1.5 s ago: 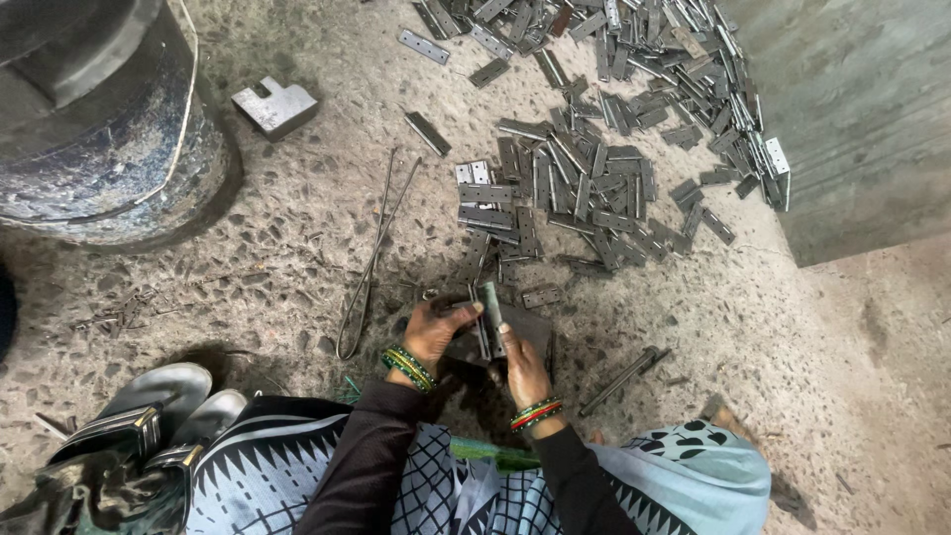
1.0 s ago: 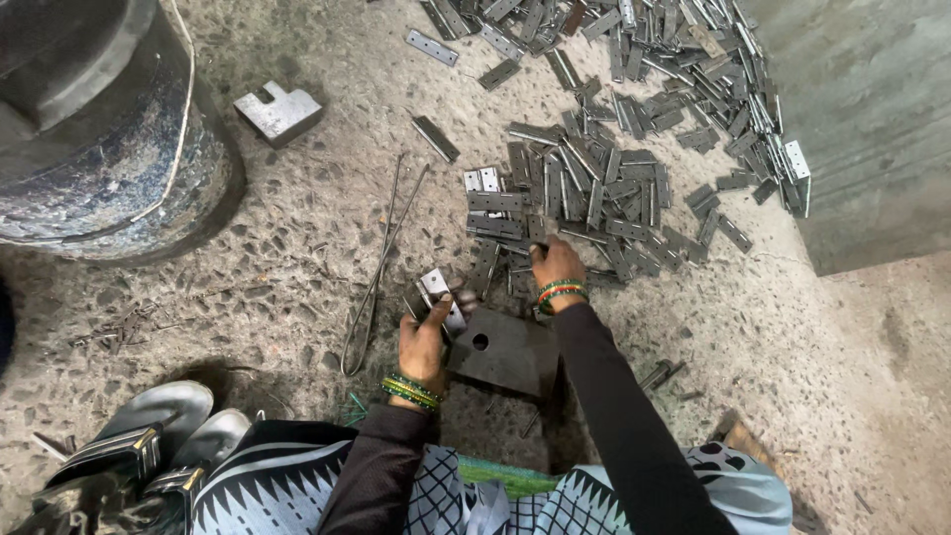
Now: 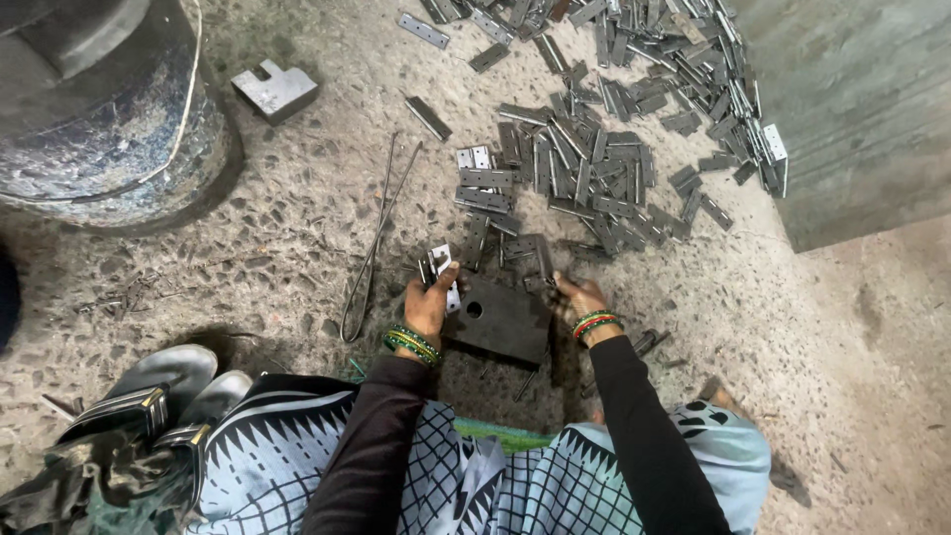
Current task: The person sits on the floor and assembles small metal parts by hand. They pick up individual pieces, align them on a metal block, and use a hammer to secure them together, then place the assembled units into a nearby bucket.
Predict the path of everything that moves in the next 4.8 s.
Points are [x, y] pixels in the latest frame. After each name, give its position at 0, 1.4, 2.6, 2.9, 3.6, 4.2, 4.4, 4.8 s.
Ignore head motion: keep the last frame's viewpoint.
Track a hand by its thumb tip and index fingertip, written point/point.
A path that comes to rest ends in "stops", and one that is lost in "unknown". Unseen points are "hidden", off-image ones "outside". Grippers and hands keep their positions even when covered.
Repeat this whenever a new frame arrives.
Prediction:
stack of metal hinges: [441, 275] [454, 292] [426, 279] [439, 284] [457, 269] [445, 268] [446, 269] [454, 282]
steel butt hinge: [544, 263] [495, 319] [546, 317] [527, 308] [465, 260] hidden hidden hidden
steel butt hinge: [520, 247] [520, 247] [520, 247] [520, 247] [529, 253] [507, 305] [511, 309] [499, 297]
left hand: [451, 267]/[451, 278] [464, 304]/[448, 306] [441, 269]/[411, 275] [460, 274]/[439, 287] [477, 267]/[482, 260] [462, 279]/[456, 282] [468, 279]/[435, 287] [491, 292]/[466, 294]
right hand: [556, 276]/[553, 283] [495, 299]/[516, 318] [540, 333]/[577, 336] [534, 311]/[545, 312] [525, 256]/[529, 234] [514, 336]/[525, 308] [515, 329]/[531, 313] [510, 315]/[522, 308]

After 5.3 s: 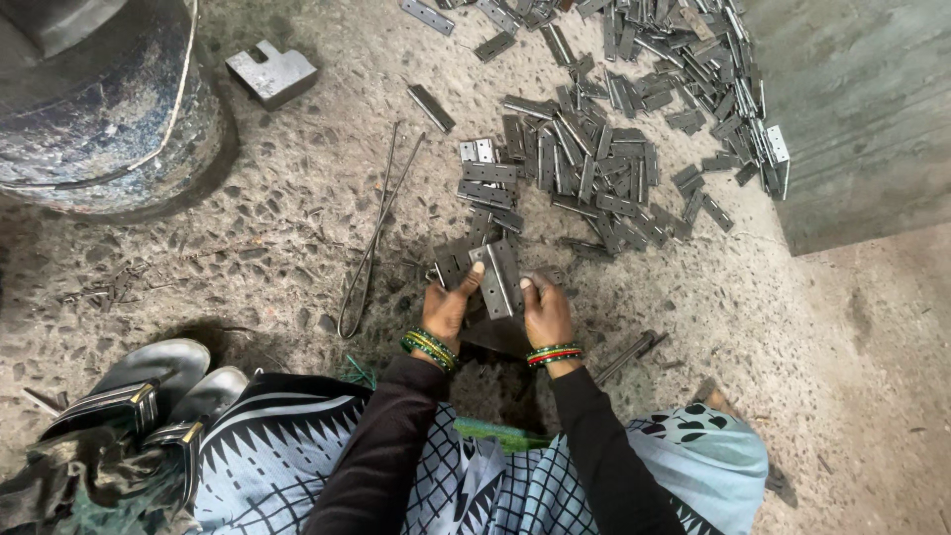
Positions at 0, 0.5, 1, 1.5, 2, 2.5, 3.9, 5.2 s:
stack of metal hinges: [455, 267] [426, 254] [430, 263] [420, 272] [423, 264] [426, 265] [438, 264] [442, 264]
steel butt hinge: [481, 232] [487, 229] [513, 290] [465, 293] hidden hidden hidden hidden
steel butt hinge: [484, 195] [484, 195] [484, 195] [484, 195] [492, 194] [520, 287] hidden hidden
steel butt hinge: [501, 217] [501, 217] [501, 217] [501, 217] [501, 217] [501, 217] [501, 200] [542, 289]
left hand: [481, 270]/[465, 278] [449, 257]/[439, 260] [456, 269]/[446, 268] [449, 273]/[447, 269] [452, 271]/[449, 274] [456, 273]/[447, 273] [469, 267]/[463, 264] [473, 274]/[462, 267]
right hand: [522, 277]/[520, 273] [473, 244]/[512, 229] [521, 302]/[529, 296] [465, 308]/[466, 298] [483, 228]/[498, 207] [533, 307]/[525, 266] [504, 220]/[516, 199] [527, 299]/[535, 285]

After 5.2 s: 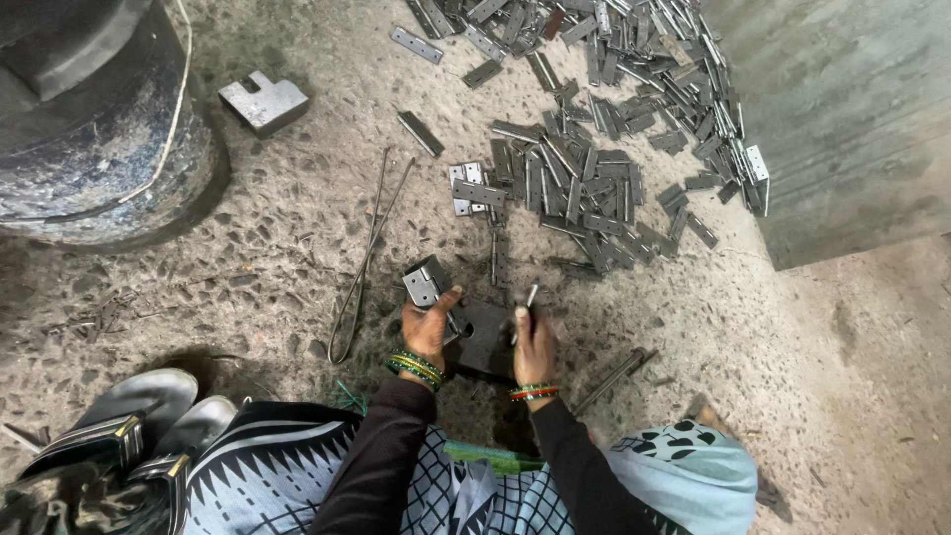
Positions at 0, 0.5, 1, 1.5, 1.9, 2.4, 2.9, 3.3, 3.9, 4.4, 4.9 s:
stack of metal hinges: [426, 284] [434, 284] [445, 290] [427, 289] [430, 287] [422, 290] [427, 289] [435, 283] [436, 293] [438, 288] [430, 291]
steel butt hinge: [526, 309] [516, 306] [493, 309] [452, 303] hidden hidden hidden hidden hidden hidden hidden
steel butt hinge: [498, 267] [498, 267] [498, 267] [498, 267] [485, 252] [516, 319] [494, 333] [489, 285] [437, 269] [445, 283] hidden
steel butt hinge: [478, 193] [478, 193] [478, 193] [478, 193] [478, 193] [478, 193] [478, 193] [478, 193] [474, 191] [516, 230] [511, 321]
left hand: [458, 294]/[446, 287] [469, 293]/[457, 287] [476, 300]/[467, 292] [443, 289]/[442, 283] [451, 288]/[444, 279] [446, 288]/[434, 278] [453, 288]/[442, 279] [447, 281]/[441, 276] [444, 281]/[442, 272] [459, 284]/[448, 270] [451, 283]/[439, 276]
right hand: [512, 317]/[520, 303] [518, 311]/[517, 315] [511, 306]/[512, 336] [489, 278]/[490, 281] [482, 262]/[495, 254] [500, 345]/[516, 310] [497, 347]/[518, 330] [497, 297]/[504, 269] [477, 215]/[484, 186] [520, 231]/[522, 226] [497, 355]/[511, 323]

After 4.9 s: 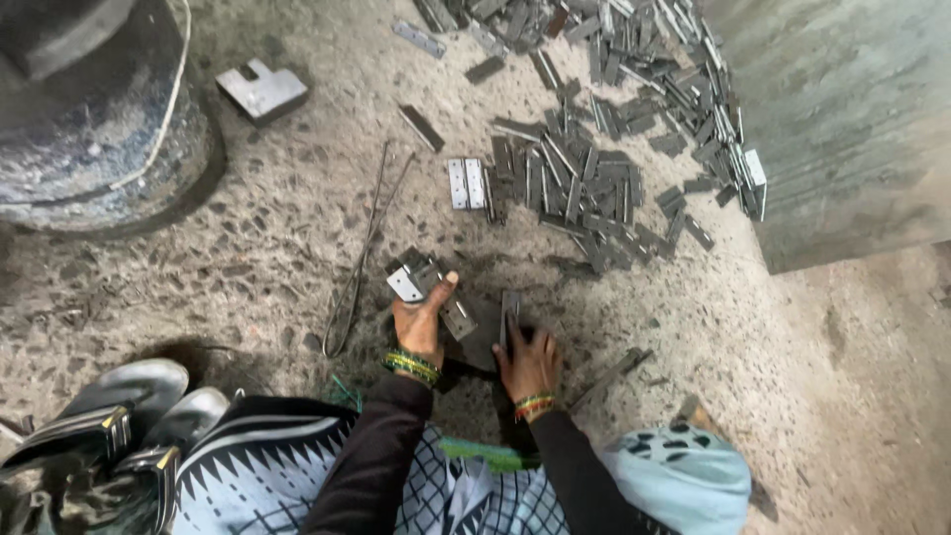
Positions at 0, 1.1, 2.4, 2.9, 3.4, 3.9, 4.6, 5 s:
metal rod hammer: [609, 374] [609, 374] [609, 374] [609, 374] [609, 374] [596, 365] [547, 302] [523, 314]
stack of metal hinges: [428, 288] [433, 286] [455, 291] [457, 301] [473, 301] [487, 327] stops
steel butt hinge: [510, 317] [512, 310] [478, 295] [497, 274] hidden hidden hidden hidden
left hand: [450, 280]/[437, 273] [462, 282]/[432, 269] [475, 288]/[456, 281] [459, 283]/[453, 283] [498, 323]/[480, 295] [500, 349]/[495, 309] [494, 336]/[488, 299] [500, 348]/[498, 307]
right hand: [496, 351]/[510, 318] [509, 306]/[535, 316] [498, 319]/[492, 309] [522, 290]/[514, 278] [555, 330]/[564, 325] [592, 334]/[588, 347] [555, 349]/[543, 368] [538, 352]/[533, 369]

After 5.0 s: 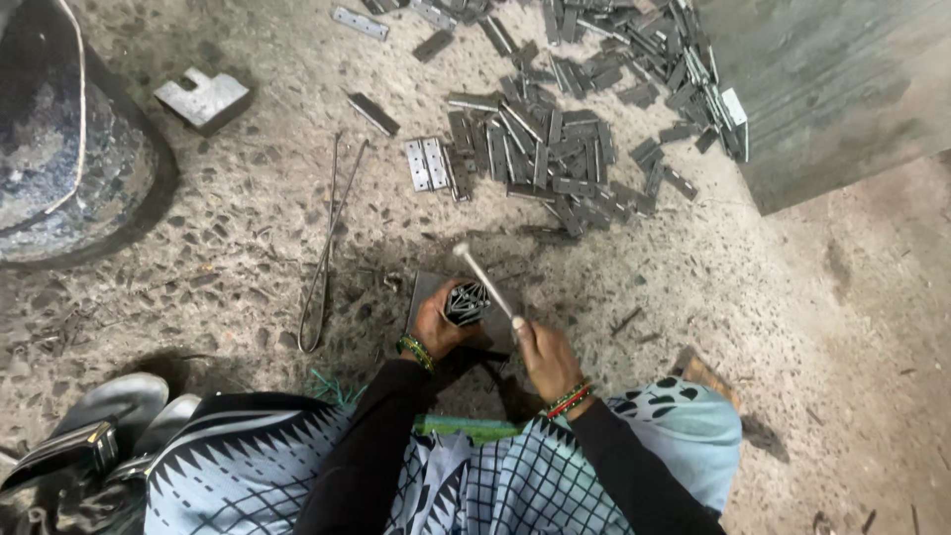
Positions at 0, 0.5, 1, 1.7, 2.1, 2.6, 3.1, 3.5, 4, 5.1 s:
long wire tongs: [325, 247] [325, 247] [325, 247] [323, 241] [363, 201] [578, 80] [559, 87] [548, 91] [492, 271] [494, 165]
metal rod hammer: [489, 285] [546, 295] [563, 321] [583, 322] stops
stack of metal hinges: [467, 303] [420, 289] outside hidden hidden hidden hidden hidden hidden hidden
left hand: [482, 324]/[475, 283] [443, 294]/[430, 279] unknown
right hand: [517, 322]/[519, 341] [558, 313]/[559, 328] [532, 338]/[549, 327] [524, 342]/[528, 320] [514, 339]/[513, 322] [501, 330]/[502, 320] [500, 326]/[498, 318] [516, 315]/[508, 305] [518, 322]/[521, 312] [514, 318]/[513, 301]

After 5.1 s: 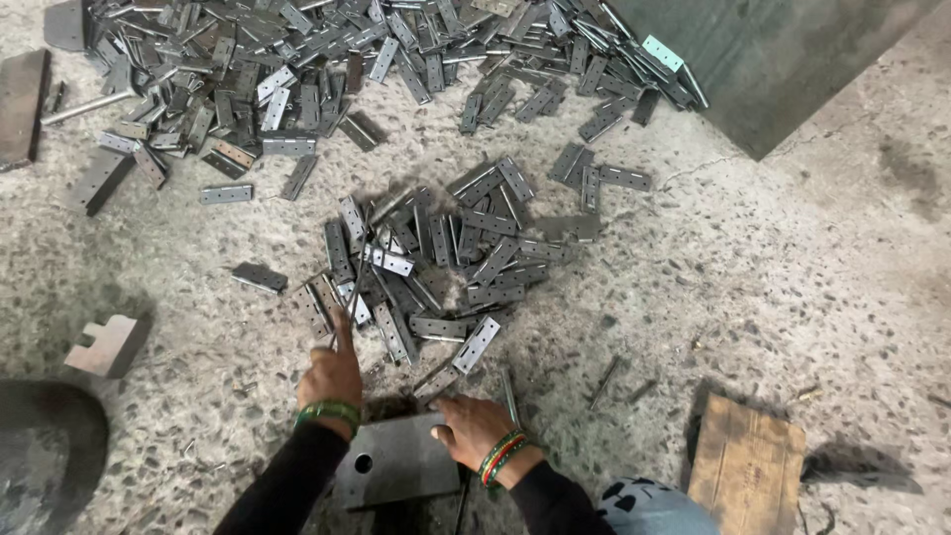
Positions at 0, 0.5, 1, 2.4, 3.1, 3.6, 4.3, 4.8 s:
long wire tongs: [358, 282] [415, 280] [584, 158] [628, 196] [441, 199] [499, 106] [352, 403] [187, 209]
left hand: [343, 371]/[332, 311] [371, 389]/[387, 313] [565, 198]/[571, 169] [585, 253]/[604, 214] [383, 290]/[404, 233] [490, 150]/[482, 131] [292, 518]/[320, 441] [217, 266]/[190, 239]
right hand: [433, 430]/[439, 402] [424, 445]/[438, 425] [435, 435]/[445, 416] [428, 445]/[438, 433] [423, 457]/[432, 431] [426, 440]/[438, 426] [417, 459]/[421, 423] [430, 444]/[437, 416]

